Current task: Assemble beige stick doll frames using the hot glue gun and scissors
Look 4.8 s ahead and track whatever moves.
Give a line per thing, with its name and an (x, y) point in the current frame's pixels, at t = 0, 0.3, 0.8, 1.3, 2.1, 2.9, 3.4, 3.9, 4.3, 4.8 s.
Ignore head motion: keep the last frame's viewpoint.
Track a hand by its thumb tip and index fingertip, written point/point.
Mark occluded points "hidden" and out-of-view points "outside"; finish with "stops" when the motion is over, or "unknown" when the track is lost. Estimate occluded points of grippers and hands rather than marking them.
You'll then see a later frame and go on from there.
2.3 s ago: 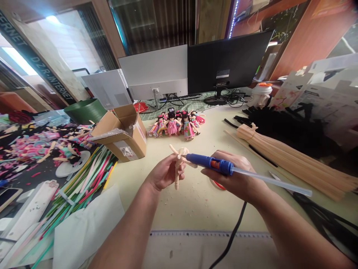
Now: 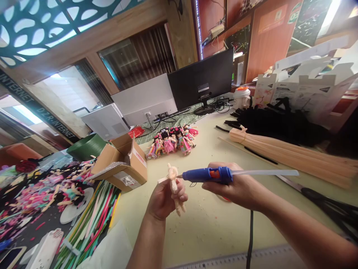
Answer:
beige pipe-cleaner doll frame: (173, 184) (173, 184) (173, 184) (176, 185) (178, 182) (180, 180) (183, 175) (185, 174) (183, 177) (182, 176)
blue hot glue gun: (213, 175) (212, 175) (213, 175) (224, 150) (222, 169) stops
left hand: (176, 177)/(175, 185) (177, 178)/(175, 185) (175, 177)/(177, 184) (176, 177)/(177, 183) (177, 175)/(178, 181) (186, 185)/(181, 179) (186, 179)/(184, 176) (186, 178)/(186, 176) (186, 179)/(186, 178) (185, 177)/(188, 180)
right hand: (202, 184)/(215, 185) (202, 183)/(215, 185) (202, 183)/(214, 184) (217, 156)/(222, 164) (208, 190)/(216, 198) (196, 179)/(200, 185) (196, 180)/(199, 186) (195, 177)/(199, 184) (194, 177)/(199, 183) (192, 176)/(196, 183)

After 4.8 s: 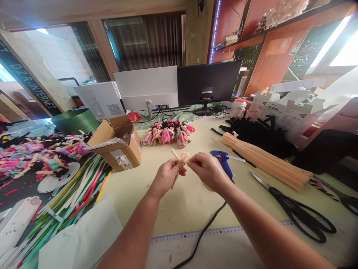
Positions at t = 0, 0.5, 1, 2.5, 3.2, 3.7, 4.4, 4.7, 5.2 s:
left hand: (184, 162)/(185, 166) (182, 162)/(183, 168) (183, 161)/(183, 167) (175, 159)/(176, 168) (178, 161)/(180, 171) (178, 161)/(181, 172) (178, 162)/(180, 172) (178, 161)/(179, 172) (178, 161)/(176, 172)
right hand: (190, 162)/(193, 169) (188, 162)/(192, 169) (187, 163)/(191, 170) (214, 160)/(211, 166) (206, 168)/(214, 172) (206, 168)/(215, 172) (206, 167)/(214, 171) (208, 164)/(211, 169) (208, 164)/(204, 166)

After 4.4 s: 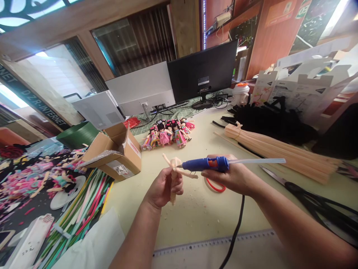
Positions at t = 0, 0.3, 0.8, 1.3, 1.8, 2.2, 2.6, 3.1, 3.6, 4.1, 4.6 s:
blue hot glue gun: (210, 164) (212, 161) (212, 161) (210, 161) (211, 161) (211, 162) (211, 162) (212, 161) (222, 148) (216, 160) (216, 160)
left hand: (174, 167)/(177, 179) (173, 166)/(175, 178) (172, 167)/(171, 180) (172, 166)/(171, 181) (172, 167)/(171, 182) (172, 166)/(171, 181) (172, 167)/(171, 182) (173, 167)/(171, 182) (170, 166)/(170, 181) (167, 166)/(167, 181) (175, 168)/(173, 181)
right hand: (202, 172)/(213, 175) (203, 168)/(208, 172) (203, 168)/(201, 169) (202, 168)/(205, 172) (202, 168)/(205, 171) (202, 168)/(204, 171) (203, 168)/(205, 171) (204, 168)/(208, 172) (214, 149)/(219, 158) (226, 167)/(239, 176) (178, 172)/(184, 179)

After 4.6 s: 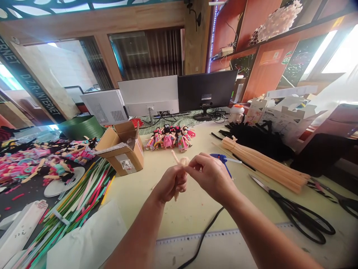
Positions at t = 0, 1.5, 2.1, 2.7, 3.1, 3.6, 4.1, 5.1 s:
beige pipe-cleaner doll frame: (181, 164) (188, 164) (191, 168) (191, 167) (191, 169) (192, 167) stops
left hand: (184, 164)/(181, 176) (190, 168)/(190, 161) (192, 170)/(192, 163) (192, 170)/(192, 164) (190, 170)/(191, 165) (192, 170)/(186, 163) (192, 169)/(190, 166) (190, 168)/(189, 166)
right hand: (188, 167)/(193, 173) (193, 163)/(198, 162) (195, 166)/(195, 167) (194, 165)/(193, 166) (194, 166)/(193, 168) (196, 164)/(192, 166) (196, 164)/(193, 167) (197, 158)/(191, 161)

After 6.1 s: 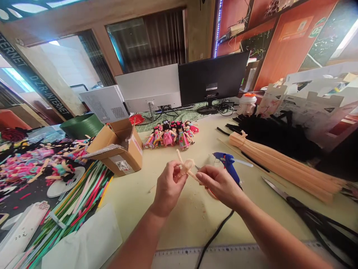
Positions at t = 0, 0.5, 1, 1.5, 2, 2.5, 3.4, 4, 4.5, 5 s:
beige pipe-cleaner doll frame: (185, 168) (184, 168) (184, 170) (187, 170) (186, 168) (192, 169) (193, 172) (195, 172) (192, 171) (194, 174)
left hand: (187, 174)/(182, 165) (187, 169)/(180, 170) (186, 168)/(179, 170) (182, 168)/(180, 172) (190, 171)/(184, 169) (190, 177)/(191, 170) (190, 178)/(191, 176) (191, 179)/(194, 173) (194, 174)/(189, 169) (197, 177)/(193, 173)
right hand: (197, 173)/(201, 182) (192, 176)/(196, 183) (191, 178)/(197, 186) (195, 171)/(201, 180) (193, 175)/(199, 182) (195, 174)/(201, 180) (199, 177)/(201, 171) (201, 175)/(201, 171) (202, 171)/(201, 170) (199, 174)/(193, 173)

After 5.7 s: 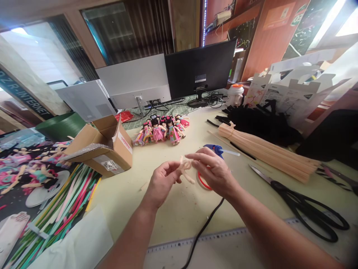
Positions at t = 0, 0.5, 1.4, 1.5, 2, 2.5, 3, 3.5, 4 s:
beige pipe-cleaner doll frame: (184, 166) (169, 168) (159, 164) (161, 168) (160, 166) (155, 169) (151, 168) (150, 165) (155, 162)
long beige pipe-cleaner stick: hidden hidden hidden hidden hidden (263, 155) (210, 199) (212, 202) (216, 201)
left hand: (182, 169)/(182, 165) (170, 163)/(172, 163) (160, 163)/(160, 158) (161, 167)/(161, 162) (161, 165)/(161, 165) (157, 165)/(157, 166) (154, 165)/(154, 166) (154, 164)/(152, 164) (154, 164)/(155, 163)
right hand: (193, 161)/(185, 159) (191, 163)/(187, 163) (218, 157)/(207, 151) (248, 131)/(238, 126) (225, 141)/(226, 145) (243, 141)/(243, 141) (201, 189)/(197, 191) (184, 179)/(188, 186) (211, 156)/(215, 159)

